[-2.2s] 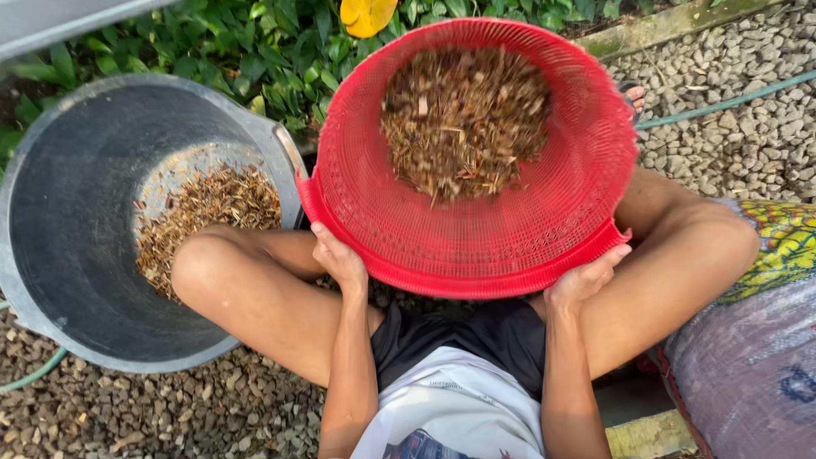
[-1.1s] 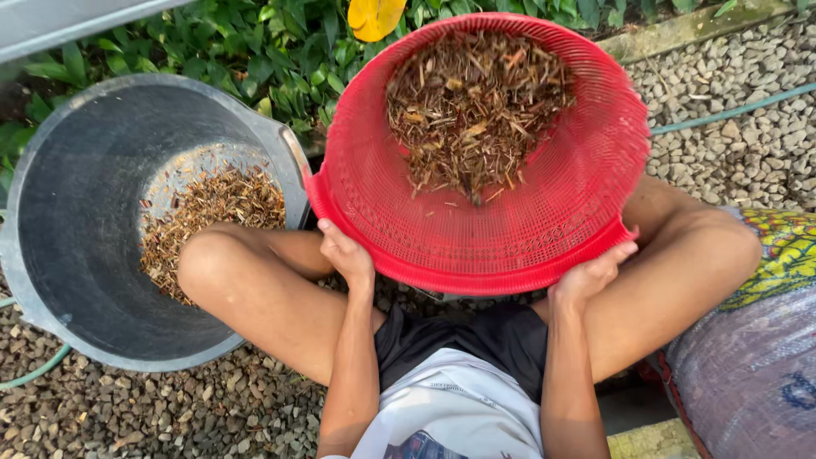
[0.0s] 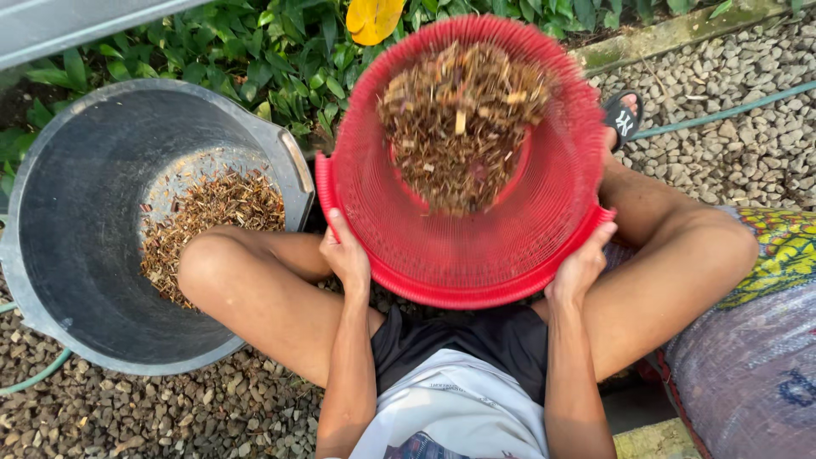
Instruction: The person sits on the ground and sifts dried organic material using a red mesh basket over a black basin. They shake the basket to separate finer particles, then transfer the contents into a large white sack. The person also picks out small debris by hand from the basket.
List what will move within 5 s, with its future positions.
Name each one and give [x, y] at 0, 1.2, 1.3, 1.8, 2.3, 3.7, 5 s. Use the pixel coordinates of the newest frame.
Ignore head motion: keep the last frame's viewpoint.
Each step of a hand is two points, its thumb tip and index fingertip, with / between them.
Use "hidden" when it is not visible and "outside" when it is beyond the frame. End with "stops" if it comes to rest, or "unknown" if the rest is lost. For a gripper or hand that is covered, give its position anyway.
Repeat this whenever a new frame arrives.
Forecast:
red mesh basket: [464, 162] [462, 165] [462, 188] [463, 178] [467, 168] [464, 192] [468, 157]
left hand: [333, 215]/[354, 212] [328, 216]/[357, 228] [332, 216]/[357, 215] [332, 223]/[361, 229] [326, 230]/[348, 221] [336, 222]/[358, 218] [319, 231]/[350, 230]
right hand: [611, 229]/[578, 213] [607, 225]/[575, 209] [599, 221]/[567, 208] [607, 233]/[574, 218] [614, 240]/[586, 220] [600, 232]/[565, 220] [625, 244]/[615, 214]

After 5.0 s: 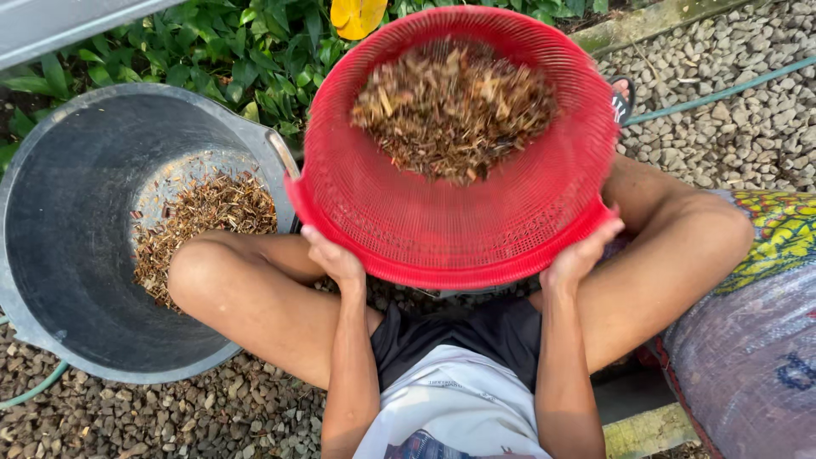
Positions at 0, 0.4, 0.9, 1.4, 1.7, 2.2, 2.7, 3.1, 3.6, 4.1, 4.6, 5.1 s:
red mesh basket: [456, 148] [454, 149] [450, 188] [452, 155] [451, 174] [455, 179] [449, 176] [461, 154] [451, 174] [452, 176] [451, 179] [460, 149]
left hand: [308, 230]/[341, 228] [306, 223]/[341, 212] [314, 226]/[347, 223] [315, 225]/[338, 213] [320, 223]/[348, 215] [326, 220]/[350, 213] [325, 216]/[352, 216] [304, 233]/[338, 227] [320, 223]/[342, 215] [326, 214]/[352, 216] [328, 213]/[354, 224] [312, 221]/[347, 236]
right hand: [619, 230]/[608, 200] [616, 226]/[586, 209] [591, 218]/[558, 208] [608, 218]/[573, 202] [599, 217]/[561, 208] [597, 218]/[563, 205] [597, 209]/[564, 202] [622, 234]/[615, 207] [600, 221]/[567, 210] [593, 206]/[562, 197] [592, 210]/[559, 206] [623, 227]/[590, 205]

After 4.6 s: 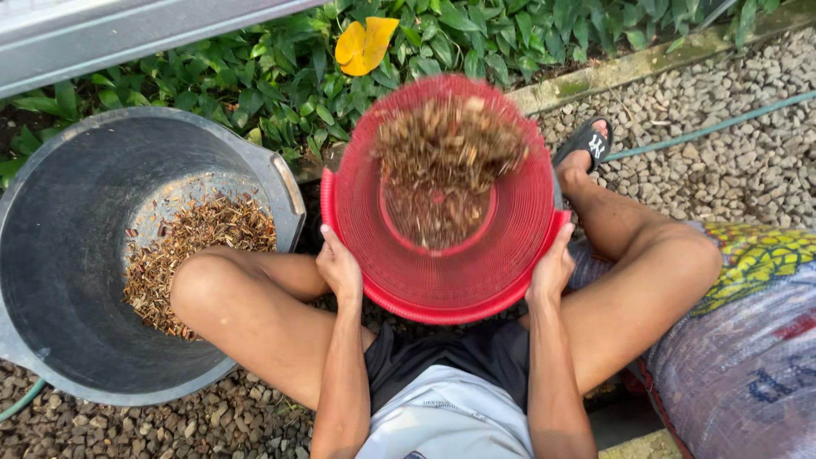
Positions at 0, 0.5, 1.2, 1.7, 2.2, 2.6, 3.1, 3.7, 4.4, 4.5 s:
red mesh basket: [442, 200] [452, 172] [443, 187] [455, 174] [448, 187] [444, 209] [442, 188] [445, 183] [441, 209] [444, 206]
left hand: [324, 229]/[348, 241] [308, 236]/[341, 253] [321, 237]/[347, 234] [303, 245]/[340, 249] [316, 239]/[339, 230] [325, 230]/[345, 227] [322, 236]/[347, 244] [326, 232]/[347, 234] stops
right hand: [572, 232]/[541, 229] [600, 247]/[570, 228] [583, 233]/[548, 235] [606, 257]/[592, 230] [598, 250]/[569, 230] [579, 235]/[547, 226] [581, 235]/[549, 230] [582, 228]/[550, 220] [573, 232]/[543, 225] [574, 234]/[543, 226]

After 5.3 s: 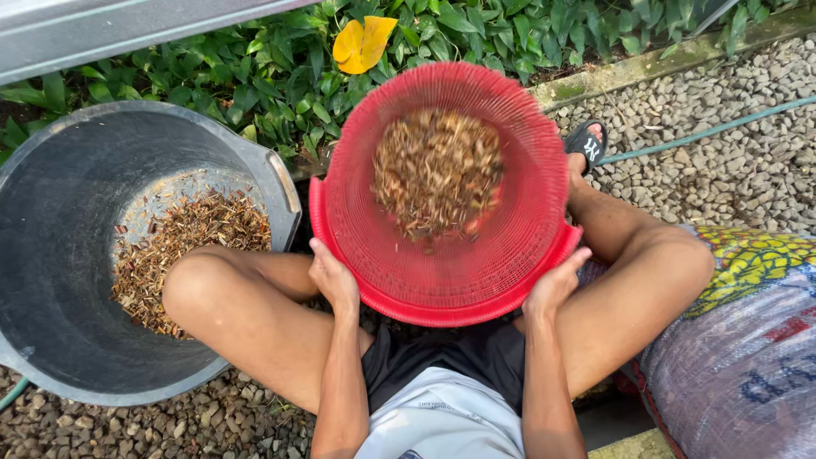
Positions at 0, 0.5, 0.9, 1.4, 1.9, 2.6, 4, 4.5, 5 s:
red mesh basket: [442, 194] [439, 205] [439, 198] [456, 166] [447, 192] [452, 176] [441, 215] [444, 186] [452, 183]
left hand: [315, 241]/[339, 230] [320, 234]/[346, 241] [318, 234]/[342, 253] [300, 240]/[332, 254] [316, 241]/[338, 230] [305, 241]/[338, 235] [325, 237]/[346, 234] [318, 238]/[341, 231] [312, 241]/[338, 237]
right hand: [588, 251]/[558, 234] [570, 243]/[538, 235] [572, 243]/[544, 233] [604, 264]/[603, 237] [588, 258]/[561, 236] [597, 256]/[571, 232] [570, 240]/[544, 236] [585, 247]/[551, 235] [594, 260]/[565, 239]

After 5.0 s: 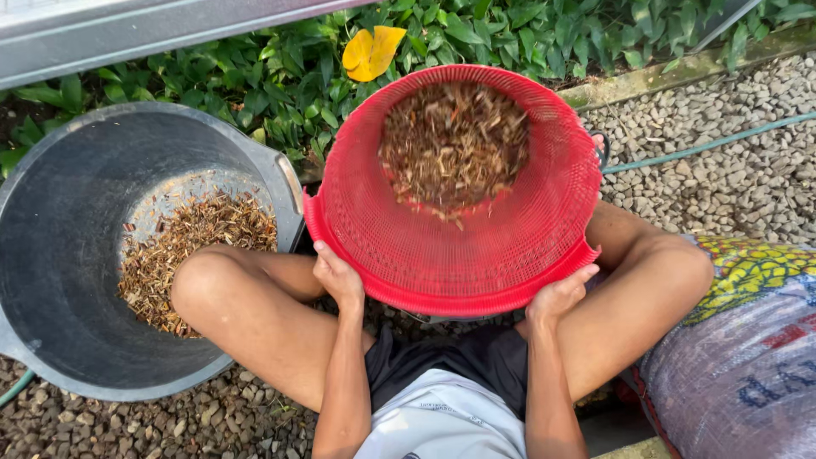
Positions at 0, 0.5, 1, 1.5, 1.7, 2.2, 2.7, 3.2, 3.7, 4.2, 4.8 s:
red mesh basket: [456, 190] [449, 196] [445, 207] [447, 223] [450, 200] [446, 215] [448, 221] [443, 213] [454, 188] [447, 208] [461, 206]
left hand: [317, 243]/[343, 241] [320, 241]/[345, 235] [327, 236]/[352, 248] [333, 236]/[352, 239] [321, 239]/[346, 231] [331, 237]/[351, 244] [332, 237]/[353, 242] [326, 243]/[347, 240] [313, 249]/[345, 262] [326, 242]/[349, 237] [308, 230]/[336, 253]
right hand: [595, 269]/[566, 248] [583, 254]/[544, 257] [575, 248]/[546, 240] [574, 253]/[543, 245] [587, 259]/[558, 242] [574, 252]/[545, 245] [572, 252]/[543, 244] [572, 248]/[542, 244] [592, 259]/[564, 238] [580, 249]/[551, 239] [603, 253]/[588, 254]

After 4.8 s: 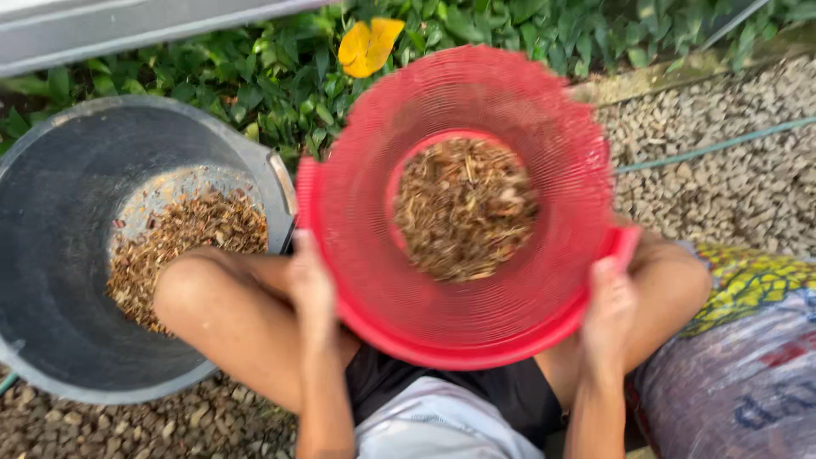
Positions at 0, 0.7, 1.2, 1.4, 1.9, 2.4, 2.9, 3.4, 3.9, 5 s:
red mesh basket: [462, 208] [455, 204] [446, 207] [427, 236] [441, 214] [440, 174] [440, 196] [441, 210] [441, 207] [445, 201]
left hand: [301, 232]/[331, 254] [340, 236]/[337, 229] [329, 236]/[324, 228] [275, 251]/[295, 239] [296, 251]/[303, 239] [292, 237]/[327, 241] [306, 240]/[333, 234] [314, 232]/[343, 232] [314, 230]/[339, 225] [305, 243]/[335, 235]
right hand: [610, 260]/[594, 260] [601, 233]/[576, 235] [600, 236]/[580, 238] [613, 239]/[585, 242] [609, 261]/[595, 248] [601, 249]/[567, 230] [591, 253]/[563, 233] [580, 248]/[547, 235] [582, 242]/[552, 233] [593, 262]/[562, 243]

